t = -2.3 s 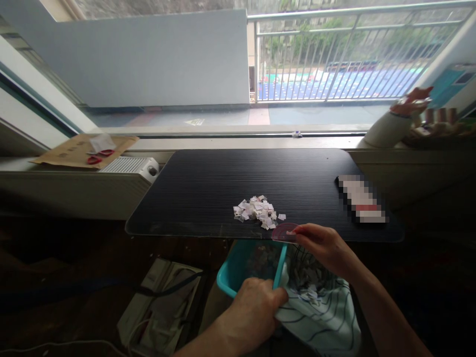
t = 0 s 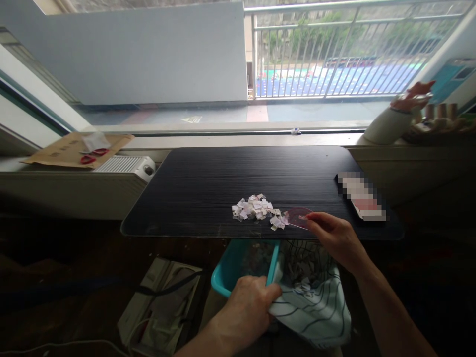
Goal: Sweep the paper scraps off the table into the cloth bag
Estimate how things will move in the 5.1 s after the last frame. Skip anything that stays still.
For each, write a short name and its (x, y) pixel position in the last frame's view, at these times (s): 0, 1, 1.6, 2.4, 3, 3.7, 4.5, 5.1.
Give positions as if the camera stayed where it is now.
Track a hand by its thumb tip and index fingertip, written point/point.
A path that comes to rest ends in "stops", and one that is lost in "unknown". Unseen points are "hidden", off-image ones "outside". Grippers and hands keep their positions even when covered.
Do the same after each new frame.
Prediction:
pink transparent protractor: (299, 217) (283, 225) (287, 222) (295, 221) (295, 214) (292, 214) (296, 223) (305, 224)
teal plastic bin: (245, 268) (244, 269) (221, 270) (225, 270) (230, 270) (234, 269) stops
striped cloth bag: (310, 292) (309, 294) (287, 286) (290, 287) (294, 288) stops
left hand: (263, 312)/(273, 305) (261, 313)/(273, 307) (240, 305)/(253, 298) (244, 304)/(258, 297) (249, 304)/(260, 299) (253, 306)/(264, 300) (251, 303)/(264, 298) (252, 301)/(266, 297)
right hand: (306, 222)/(302, 220) (294, 227)/(289, 225) (296, 226)/(292, 223) (305, 226)/(301, 224) (301, 220)/(297, 217) (299, 219)/(296, 218) (308, 227)/(303, 225) (315, 229)/(312, 227)

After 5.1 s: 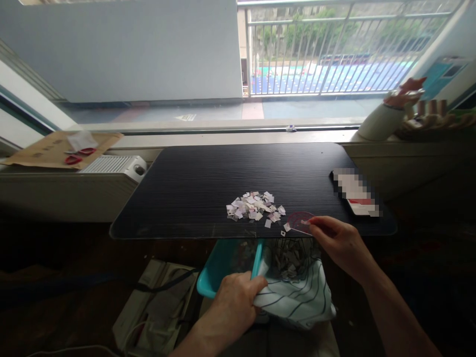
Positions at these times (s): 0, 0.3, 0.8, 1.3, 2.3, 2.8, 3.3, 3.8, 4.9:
pink transparent protractor: (301, 222) (299, 226) (284, 220) (293, 223) (302, 229) (298, 222) (291, 223) (297, 219) (278, 232)
teal plastic bin: (230, 269) (230, 268) (229, 269) (229, 269) (230, 269) (237, 268) (245, 268) stops
striped cloth bag: (294, 286) (294, 285) (294, 284) (294, 285) (295, 286) (299, 287) (310, 293) (311, 294) (314, 297)
left hand: (249, 302)/(263, 296) (251, 303)/(264, 297) (248, 304)/(262, 297) (250, 304)/(262, 296) (250, 304)/(263, 296) (255, 307)/(268, 297) (267, 312)/(274, 302) (266, 311)/(275, 304) (271, 311)/(277, 301)
right hand: (311, 227)/(308, 225) (310, 231)/(305, 229) (294, 225)/(289, 223) (301, 227)/(297, 225) (308, 232)/(305, 232) (308, 227)/(304, 226) (301, 227)/(297, 225) (306, 224)/(302, 222) (289, 235)/(286, 236)

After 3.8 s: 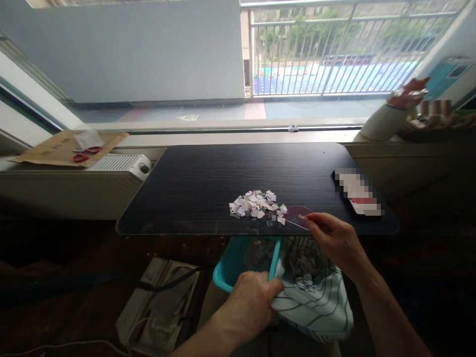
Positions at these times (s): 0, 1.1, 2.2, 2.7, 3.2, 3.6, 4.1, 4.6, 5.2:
pink transparent protractor: (298, 217) (280, 229) (299, 224) (293, 224) (288, 217) (280, 225) (283, 225) (283, 226) (311, 224)
teal plastic bin: (247, 265) (249, 265) (251, 265) (253, 265) (252, 265) (252, 265) (251, 265) (249, 264) (235, 266)
striped cloth bag: (312, 291) (315, 294) (316, 294) (320, 298) (319, 296) (320, 296) (317, 295) (315, 294) (297, 286)
left hand: (267, 307)/(276, 300) (272, 307)/(278, 297) (272, 309)/(278, 302) (276, 310)/(281, 302) (274, 310)/(279, 302) (274, 311)/(279, 302) (273, 310)/(278, 301) (272, 308)/(277, 301) (257, 301)/(267, 294)
right hand: (308, 222)/(304, 220) (291, 232)/(288, 234) (308, 228)/(304, 226) (303, 229)/(299, 228) (298, 222)/(294, 221) (293, 227)/(288, 227) (293, 230)/(289, 230) (292, 231)/(290, 232) (321, 229)/(318, 229)

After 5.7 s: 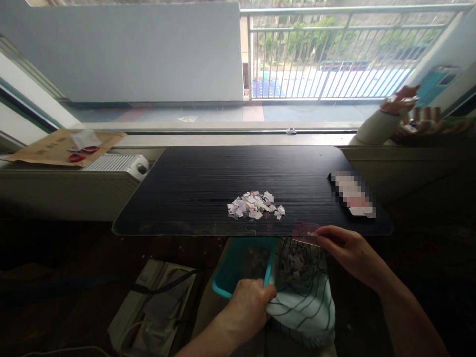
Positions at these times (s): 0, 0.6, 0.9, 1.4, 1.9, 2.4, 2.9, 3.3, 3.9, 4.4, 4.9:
pink transparent protractor: (306, 233) (310, 235) (309, 223) (308, 224) (312, 227) (294, 208) (302, 209) (294, 213) (298, 219) (300, 219) (303, 231)
teal plastic bin: (244, 269) (248, 273) (247, 273) (244, 272) (248, 274) (240, 271) (229, 277) (230, 277) (231, 278) (233, 275) (241, 274)
left hand: (262, 309)/(270, 303) (273, 316)/(276, 311) (279, 333)/(277, 315) (274, 298)/(278, 281) (294, 348)/(280, 307) (270, 311)/(269, 308) (260, 319)/(261, 320) (260, 319)/(262, 321) (267, 322)/(264, 321) (269, 315)/(266, 315) (275, 316)/(272, 314)
right hand: (316, 237)/(313, 235) (321, 240)/(317, 238) (320, 230)/(317, 227) (318, 230)/(315, 227) (322, 234)/(317, 231) (305, 212)/(300, 212) (308, 213)/(305, 213) (304, 219)/(300, 218) (305, 222)/(301, 221) (311, 225)/(306, 224) (315, 236)/(311, 236)

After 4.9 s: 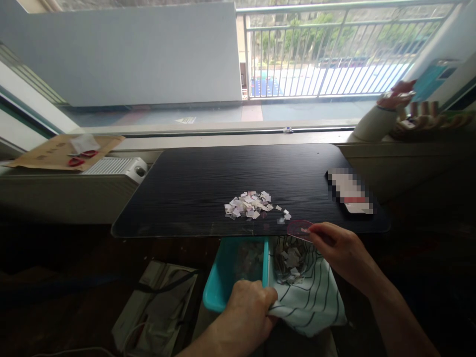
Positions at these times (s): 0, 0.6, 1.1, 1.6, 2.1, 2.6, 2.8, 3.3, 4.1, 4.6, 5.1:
pink transparent protractor: (300, 230) (277, 230) (295, 218) (291, 224) (290, 223) (293, 201) (297, 210) (299, 214) (299, 215) (311, 214) (292, 216)
teal plastic bin: (239, 274) (250, 269) (254, 269) (255, 269) (256, 269) (244, 270) (237, 270) (242, 271) (242, 270) (243, 269) (255, 268)
striped cloth bag: (303, 288) (317, 296) (322, 296) (325, 297) (326, 296) (310, 290) (302, 288) (307, 290) (308, 291) (310, 289) (324, 294)
left hand: (273, 315)/(270, 313) (282, 323)/(276, 314) (285, 325)/(280, 317) (287, 323)/(282, 316) (286, 322)/(281, 315) (274, 320)/(270, 315) (265, 314)/(264, 313) (269, 314)/(269, 314) (270, 315)/(269, 312) (273, 316)/(271, 313) (287, 316)/(282, 310)
right hand: (312, 234)/(308, 235) (290, 229)/(285, 233) (305, 224)/(300, 223) (305, 226)/(300, 227) (301, 229)/(297, 231) (302, 206)/(300, 205) (307, 212)/(305, 212) (310, 215)/(306, 215) (310, 217)/(306, 217) (319, 217)/(316, 217) (303, 220)/(299, 222)

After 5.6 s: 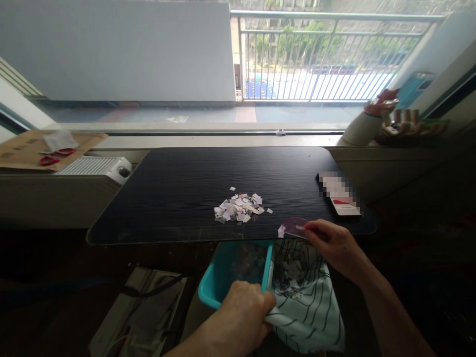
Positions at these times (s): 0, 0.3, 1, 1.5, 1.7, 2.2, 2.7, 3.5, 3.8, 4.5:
pink transparent protractor: (295, 227) (296, 226) (302, 234) (236, 182) (247, 186) (284, 213) (293, 229) (270, 207) (272, 208) (280, 209)
teal plastic bin: (237, 276) (234, 275) (227, 276) (217, 281) (214, 280) (225, 276) (227, 275) (224, 276) stops
striped cloth bag: (304, 297) (301, 295) (295, 294) (282, 280) (278, 278) (291, 288) (294, 292) (290, 290) stops
left hand: (267, 320)/(265, 318) (264, 322)/(262, 319) (258, 318)/(257, 320) (253, 323)/(248, 310) (248, 319)/(244, 308) (252, 323)/(253, 315) (256, 316)/(256, 314) (255, 316)/(254, 313) (250, 317)/(251, 313) (250, 316)/(251, 313)
right hand: (308, 230)/(304, 230) (308, 229)/(305, 228) (313, 238)/(311, 238) (242, 182)/(239, 188) (254, 185)/(251, 189) (294, 216)/(289, 216) (304, 232)/(299, 234) (281, 213)/(276, 212) (282, 212)/(278, 210) (292, 212)/(287, 211)

